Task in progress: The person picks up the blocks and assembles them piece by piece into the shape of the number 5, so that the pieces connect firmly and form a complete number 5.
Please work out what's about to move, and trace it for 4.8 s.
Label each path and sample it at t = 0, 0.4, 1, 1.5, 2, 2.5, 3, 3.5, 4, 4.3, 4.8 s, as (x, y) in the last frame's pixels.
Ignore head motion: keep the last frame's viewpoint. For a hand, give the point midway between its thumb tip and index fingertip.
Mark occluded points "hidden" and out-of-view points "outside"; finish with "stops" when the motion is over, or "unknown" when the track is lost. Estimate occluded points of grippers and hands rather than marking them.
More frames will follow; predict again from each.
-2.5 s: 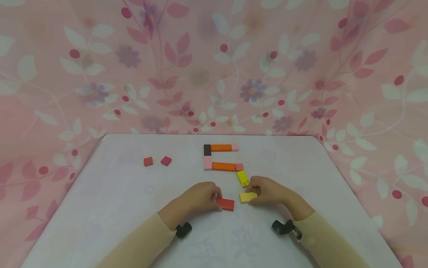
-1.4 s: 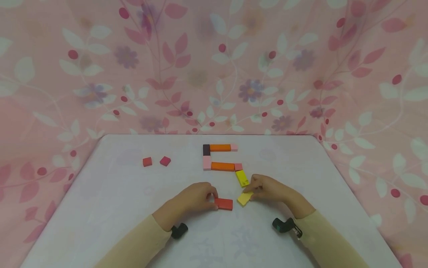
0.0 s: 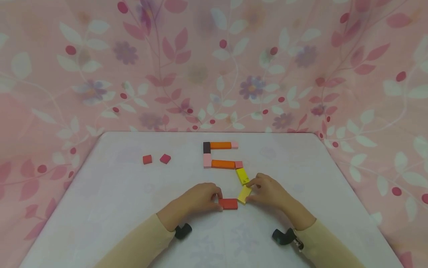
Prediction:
right hand: (244, 196) (243, 197) (243, 199) (243, 197) (243, 197) (243, 197) (243, 198) (242, 198) (242, 197) (242, 192) (243, 176)

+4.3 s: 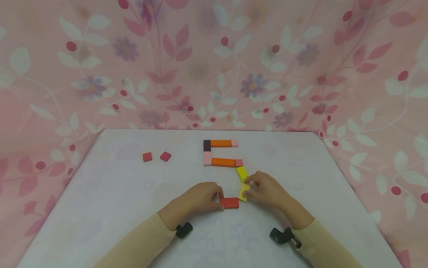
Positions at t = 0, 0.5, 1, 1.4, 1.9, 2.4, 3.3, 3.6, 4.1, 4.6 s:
right hand: (242, 191) (243, 175) (242, 175) (242, 175) (242, 175) (243, 175) (242, 189) (242, 194) stops

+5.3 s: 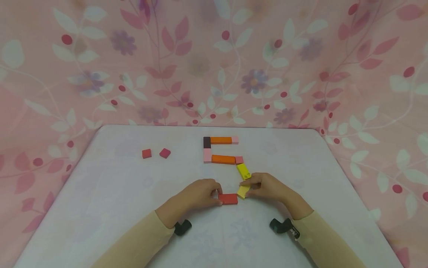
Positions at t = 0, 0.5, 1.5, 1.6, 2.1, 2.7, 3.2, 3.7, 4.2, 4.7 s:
left hand: (220, 201) (220, 201) (220, 201) (220, 201) (220, 201) (220, 201) (219, 201) (220, 201) (217, 198) (202, 180)

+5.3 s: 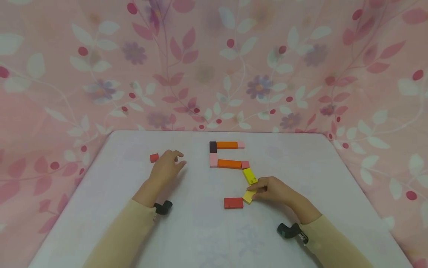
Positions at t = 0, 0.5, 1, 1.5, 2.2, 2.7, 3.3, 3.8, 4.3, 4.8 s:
magenta square block: (172, 157) (171, 156) (172, 158) (183, 165) (197, 179) (205, 188) (212, 195) (216, 198) stops
left hand: (182, 160) (170, 156) (169, 159) (179, 167) (194, 183) (202, 191) (209, 198) (213, 202) (216, 201) (217, 201)
right hand: (249, 197) (249, 196) (249, 196) (249, 196) (247, 199) (244, 199) (241, 202) (238, 204) stops

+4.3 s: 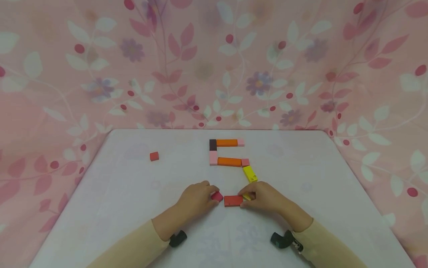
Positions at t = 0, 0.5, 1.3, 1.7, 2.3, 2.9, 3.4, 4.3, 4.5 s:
left hand: (216, 199) (217, 199) (217, 200) (217, 201) (217, 202) (217, 201) (208, 189) (167, 160) (161, 158)

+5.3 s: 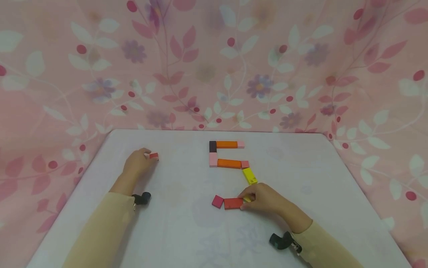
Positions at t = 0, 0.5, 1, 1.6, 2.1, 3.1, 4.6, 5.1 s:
red square block: (154, 156) (153, 156) (160, 158) (177, 169) (193, 180) (203, 190) (210, 195) (210, 196)
left hand: (151, 156) (150, 157) (157, 159) (175, 171) (192, 182) (202, 192) (209, 196) (215, 203)

